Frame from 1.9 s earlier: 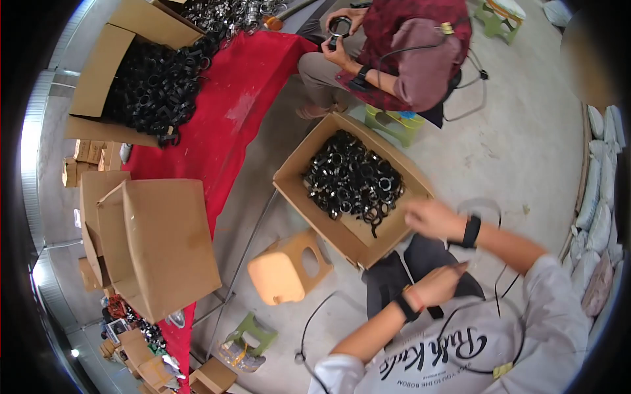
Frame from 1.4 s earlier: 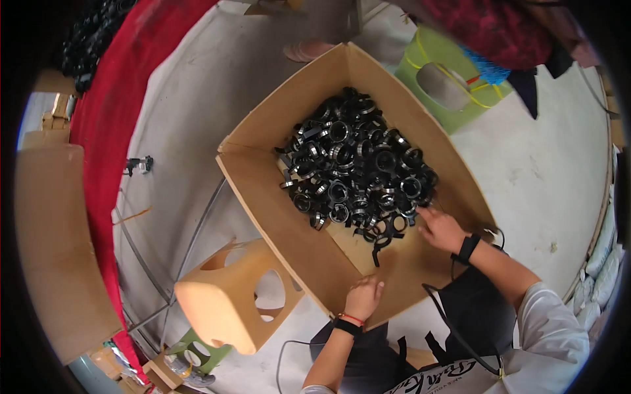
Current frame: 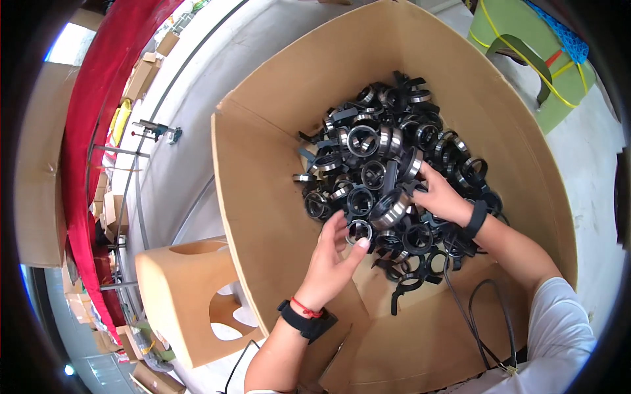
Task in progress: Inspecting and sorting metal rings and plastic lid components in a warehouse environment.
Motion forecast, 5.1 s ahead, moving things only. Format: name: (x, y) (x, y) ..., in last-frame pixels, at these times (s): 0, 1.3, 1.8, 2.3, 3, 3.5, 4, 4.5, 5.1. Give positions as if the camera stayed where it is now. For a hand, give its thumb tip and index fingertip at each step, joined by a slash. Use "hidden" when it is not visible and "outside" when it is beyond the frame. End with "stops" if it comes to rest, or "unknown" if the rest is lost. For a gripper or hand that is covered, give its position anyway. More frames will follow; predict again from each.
bunch of black lid rings with steel bands: (402, 187) (421, 203) (426, 213) (421, 211) (409, 193) (410, 204) (407, 210) (450, 181) (432, 215)
pair of black lid rings with steel bands: (359, 232) (371, 248) (363, 249) (359, 250) (381, 267) (373, 268) (369, 273) (345, 249) (351, 250)
left hand: (367, 245)/(346, 217) (377, 271)/(368, 224) (362, 270)/(368, 234) (362, 273)/(367, 243) (388, 278)/(362, 225) (371, 270)/(360, 230) (374, 275)/(376, 244) (342, 252)/(331, 217) (347, 252)/(344, 223)
right hand: (409, 197)/(404, 168) (403, 239)/(399, 217) (402, 253)/(403, 236) (401, 249)/(391, 245) (400, 199)/(386, 219) (385, 232)/(379, 235) (383, 247)/(361, 238) (409, 189)/(393, 180) (382, 247)/(376, 243)

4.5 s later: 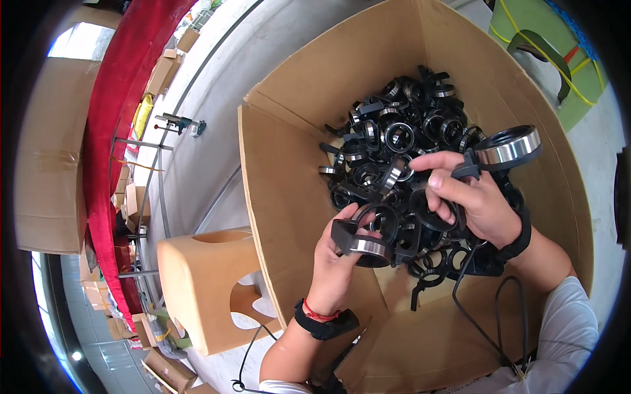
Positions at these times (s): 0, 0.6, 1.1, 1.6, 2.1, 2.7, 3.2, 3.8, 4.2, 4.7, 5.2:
bunch of black lid rings with steel bands: (473, 172) (455, 206) (454, 237) (438, 271) (450, 255) (475, 214) (481, 221) hidden hidden hidden hidden
pair of black lid rings with steel bands: (369, 238) (375, 240) (386, 240) (381, 243) (346, 255) (358, 255) (362, 258) (393, 263) hidden hidden hidden
stacked black lid rings with steel bands: hidden hidden hidden hidden hidden hidden hidden hidden (440, 128) (434, 134) (422, 207)
left hand: (366, 241)/(356, 207) (371, 241)/(369, 213) (392, 225)/(387, 199) (395, 230)/(387, 224) (333, 217)/(353, 225) (332, 215)/(358, 236) (334, 223)/(361, 241) (390, 270)/(391, 241) (415, 299)/(417, 262) (412, 290)/(409, 258) (416, 253)/(380, 200)
right hand: (433, 179)/(418, 170) (406, 236)/(399, 233) (419, 236)/(412, 223) (408, 249)/(397, 227) (423, 219)/(411, 181) (434, 209)/(423, 185) (431, 217)/(419, 197) (424, 269)/(421, 247) (455, 135)/(447, 109) (447, 135)/(438, 116) (410, 190)/(406, 157)

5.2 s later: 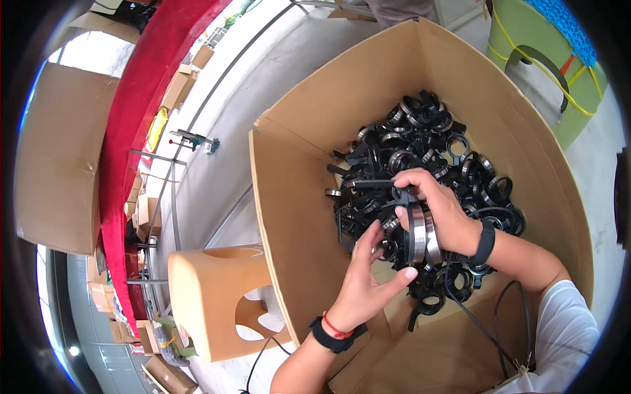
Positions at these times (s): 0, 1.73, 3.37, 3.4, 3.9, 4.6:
left hand: (412, 275)/(380, 224) outside unknown
right hand: (409, 215)/(403, 184) (555, 378)/(564, 358) unknown

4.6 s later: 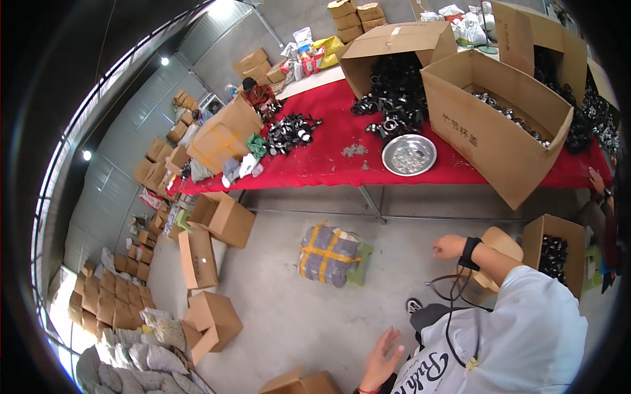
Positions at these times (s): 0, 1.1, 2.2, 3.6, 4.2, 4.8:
pair of steel-banded lid rings with handles: hidden hidden hidden (320, 96) (318, 99) (298, 102)
steel-banded black lid rings with handles: hidden hidden (400, 146) (325, 93) (325, 84) (326, 93)
left hand: (404, 345)/(392, 328) (314, 252)/(312, 255) (329, 208)/(330, 216) (317, 99)/(323, 98) (321, 97)/(321, 92) (303, 99)/(307, 95)
right hand: (437, 256)/(437, 249) (417, 180)/(419, 177) (400, 145)/(406, 136) (322, 97)/(321, 84) (318, 101)/(325, 79) (325, 96)/(335, 83)

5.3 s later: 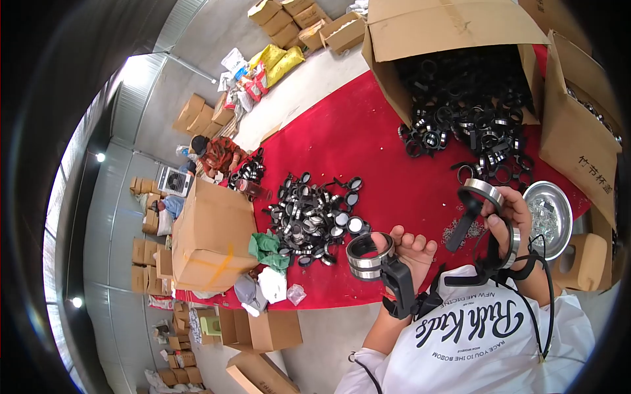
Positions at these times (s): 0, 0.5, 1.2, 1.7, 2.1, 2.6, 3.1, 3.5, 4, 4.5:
pair of steel-banded lid rings with handles: (371, 257) (344, 251) (344, 247) (354, 253) (365, 256) (364, 262) (372, 251) (397, 249) (426, 260) (426, 287)
steel-banded black lid rings with handles: (489, 212) (485, 213) (487, 217) (498, 218) (507, 219) (502, 219) (499, 210) (494, 210) (483, 211) (480, 214)
left hand: (375, 238)/(397, 229) (357, 237)/(363, 270) (363, 236)/(363, 272) (367, 246)/(371, 278) (377, 268)/(374, 301) (374, 262)/(374, 312) (380, 260)/(386, 291) (410, 242)/(440, 238) (433, 237)/(449, 234) (431, 257)/(453, 251)
right hand: (492, 218)/(494, 190) (494, 213)/(492, 187) (496, 202)/(488, 181) (489, 210)/(480, 193) (498, 206)/(488, 191) (495, 208)/(484, 191) (499, 201)/(485, 184) (495, 192)/(478, 184) (487, 204)/(484, 177) (480, 210)/(472, 185)

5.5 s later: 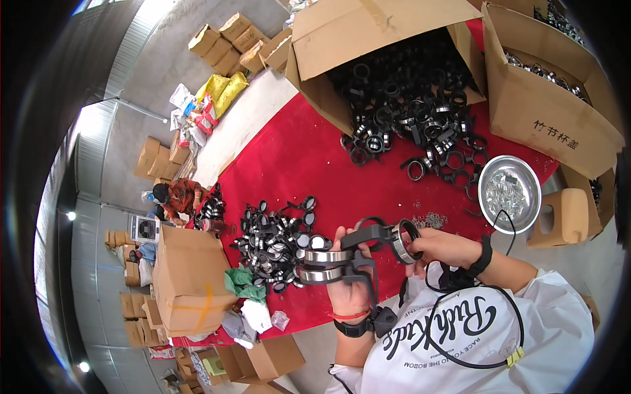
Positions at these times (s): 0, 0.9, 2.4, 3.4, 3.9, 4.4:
pair of steel-banded lid rings with handles: (323, 266) (339, 275) (385, 293) (398, 298) (389, 270) hidden
steel-banded black lid rings with handles: (402, 241) (405, 250) (417, 223) (450, 238) (435, 212) (493, 175)
left hand: (336, 245)/(341, 231) (327, 262)/(329, 249) (374, 270)/(385, 262) (401, 287)/(399, 269) (392, 262)/(389, 244) (382, 213)/(384, 210)
right hand: (409, 245)/(403, 256) (412, 255)/(412, 268) (435, 189)/(424, 220) (457, 193)/(447, 228) (449, 186)/(429, 210) (499, 173)/(495, 177)

